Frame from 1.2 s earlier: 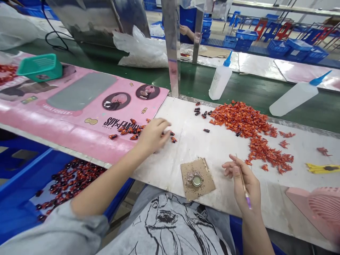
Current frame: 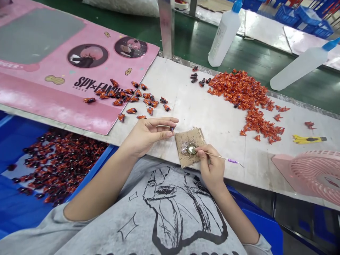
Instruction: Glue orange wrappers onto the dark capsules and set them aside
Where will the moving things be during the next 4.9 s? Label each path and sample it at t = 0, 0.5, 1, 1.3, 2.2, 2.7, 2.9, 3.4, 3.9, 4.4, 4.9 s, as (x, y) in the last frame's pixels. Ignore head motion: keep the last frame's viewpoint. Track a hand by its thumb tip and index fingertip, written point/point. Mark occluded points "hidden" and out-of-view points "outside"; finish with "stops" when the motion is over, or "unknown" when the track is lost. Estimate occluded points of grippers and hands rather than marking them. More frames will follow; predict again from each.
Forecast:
thin wooden applicator stick with purple end: (219, 157) (218, 156) (218, 148) (224, 142) (227, 144) (229, 142) (221, 143) (222, 143) (221, 143) (222, 144) (293, 168)
small dark capsule: (172, 129) (166, 127) (171, 133) (177, 141) (180, 139) (182, 143) stops
left hand: (178, 135)/(174, 127) (170, 121)/(172, 123) (175, 130)/(177, 132) (186, 142)/(182, 141) (187, 143)/(184, 140) (187, 147)/(184, 142) (187, 145)/(185, 141) (187, 146)/(185, 142) stops
right hand: (200, 149)/(194, 152) (200, 148)/(194, 152) (199, 144)/(193, 152) (205, 136)/(195, 145) (203, 138)/(192, 147) (203, 139)/(192, 147) (197, 140)/(186, 148) (198, 139)/(187, 145) (195, 139)/(184, 144) (196, 139)/(185, 144) (286, 138)/(262, 134)

